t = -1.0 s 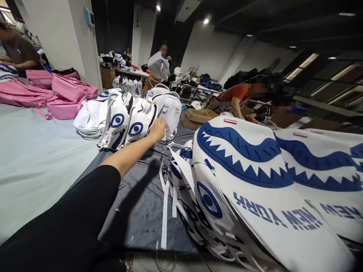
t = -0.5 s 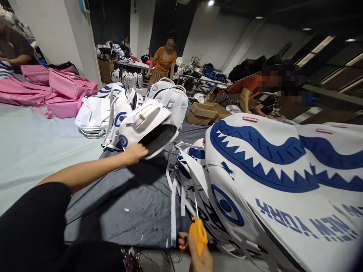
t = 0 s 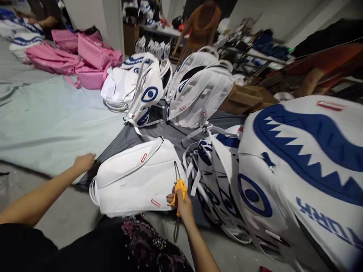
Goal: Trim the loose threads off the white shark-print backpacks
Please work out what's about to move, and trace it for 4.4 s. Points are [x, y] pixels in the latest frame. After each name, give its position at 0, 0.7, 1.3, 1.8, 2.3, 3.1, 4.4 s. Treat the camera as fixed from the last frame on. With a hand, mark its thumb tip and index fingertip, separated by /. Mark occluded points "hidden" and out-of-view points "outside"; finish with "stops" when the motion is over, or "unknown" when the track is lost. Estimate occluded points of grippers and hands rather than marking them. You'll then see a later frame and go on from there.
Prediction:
yellow thread-trimming heat gun: [180, 190] [180, 167] [172, 171] [155, 172] [192, 196] [197, 214] [145, 209]
white shark-print backpack: [161, 136] [139, 175] [138, 174] [143, 173] [142, 172] [147, 170] [148, 163]
right hand: [179, 186]/[176, 189] [176, 170]/[180, 174] [168, 175]/[170, 180] [150, 173]/[154, 179] [190, 197]/[194, 203] [194, 217]/[195, 220] [138, 213]/[142, 218]

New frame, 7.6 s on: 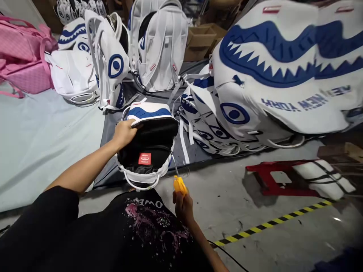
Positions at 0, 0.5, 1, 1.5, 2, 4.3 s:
yellow thread-trimming heat gun: [179, 185] [172, 181] [166, 176] [171, 179] [162, 159] [172, 153]
white shark-print backpack: [147, 140] [163, 138] [150, 136] [145, 136] [149, 133] [162, 130]
white shark-print backpack: [109, 62] [109, 62] [109, 62] [109, 62] [109, 62] [97, 49]
left hand: [138, 126]/[138, 128] [174, 148]/[173, 148] [148, 122]/[149, 124] [145, 123]/[143, 128] [149, 126]/[144, 131] [138, 80]/[130, 60]

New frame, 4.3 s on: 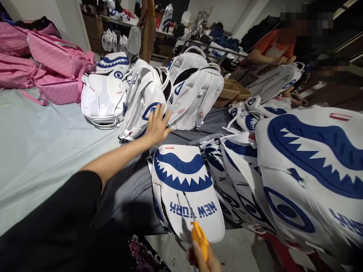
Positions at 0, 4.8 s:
yellow thread-trimming heat gun: [199, 238] [174, 150]
white shark-print backpack: [145, 100] [108, 172]
left hand: [173, 132]/[171, 112] [90, 217]/[86, 218]
right hand: [191, 235]/[189, 223] [168, 145]/[170, 149]

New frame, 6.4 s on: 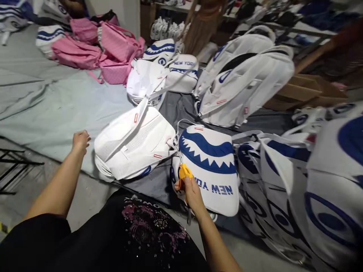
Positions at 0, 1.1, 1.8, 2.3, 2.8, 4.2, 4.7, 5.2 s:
yellow thread-trimming heat gun: [184, 175] [128, 144] [177, 150] [168, 159] [137, 185] [123, 193] [130, 192] [139, 190]
white shark-print backpack: hidden [132, 144] [132, 142] [132, 141] [136, 139] [134, 136] [135, 141] [131, 137]
right hand: [185, 175]/[179, 170] [127, 139]/[133, 144] [169, 152]/[174, 162] [162, 162]/[169, 167] [133, 189]/[138, 191] [119, 195]/[124, 196] unknown

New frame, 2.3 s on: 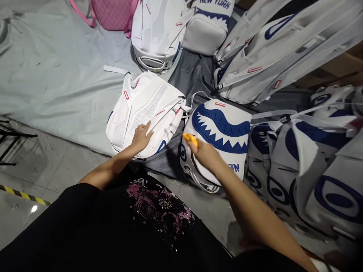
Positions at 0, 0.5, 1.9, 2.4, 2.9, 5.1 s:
yellow thread-trimming heat gun: [190, 139] [151, 163] [136, 170] [145, 170] [157, 170] [139, 166]
white shark-print backpack: [146, 116] [149, 113] [148, 110] [149, 116] [149, 110] [141, 104]
left hand: [151, 131]/[150, 122] [119, 115]/[126, 121] [125, 110]/[131, 121] [134, 144]/[147, 135] [133, 138]/[136, 135] [146, 104]/[150, 107]
right hand: [185, 143]/[189, 147] [148, 167]/[152, 168] [132, 171]/[136, 172] unknown

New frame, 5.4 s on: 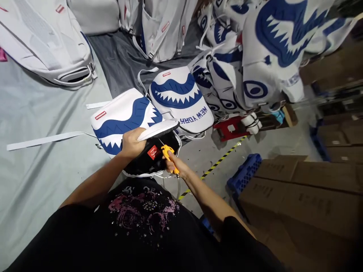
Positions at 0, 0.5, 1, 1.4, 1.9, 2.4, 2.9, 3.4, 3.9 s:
yellow thread-trimming heat gun: [168, 155] [175, 162] [186, 166] [200, 159] [209, 159] [188, 137] [206, 146] [194, 147] [180, 144]
white shark-print backpack: [135, 130] [142, 133] [143, 135] [144, 137] [143, 140] [149, 145] [159, 145] [152, 143] [142, 137]
left hand: [143, 136]/[147, 136] [146, 137]/[152, 135] [147, 139]/[153, 138] [148, 140]/[152, 139] [156, 167]/[157, 158] [149, 172]/[141, 155] [143, 150]/[142, 157] [142, 150]/[141, 157] [128, 134]/[125, 138]
right hand: [168, 151]/[165, 159] [175, 153]/[171, 160] [180, 167]/[184, 172] [196, 163]/[199, 166] [201, 162]/[206, 164] [184, 140]/[185, 139] [203, 153]/[205, 150] [190, 146]/[195, 151] [178, 148]/[181, 144]

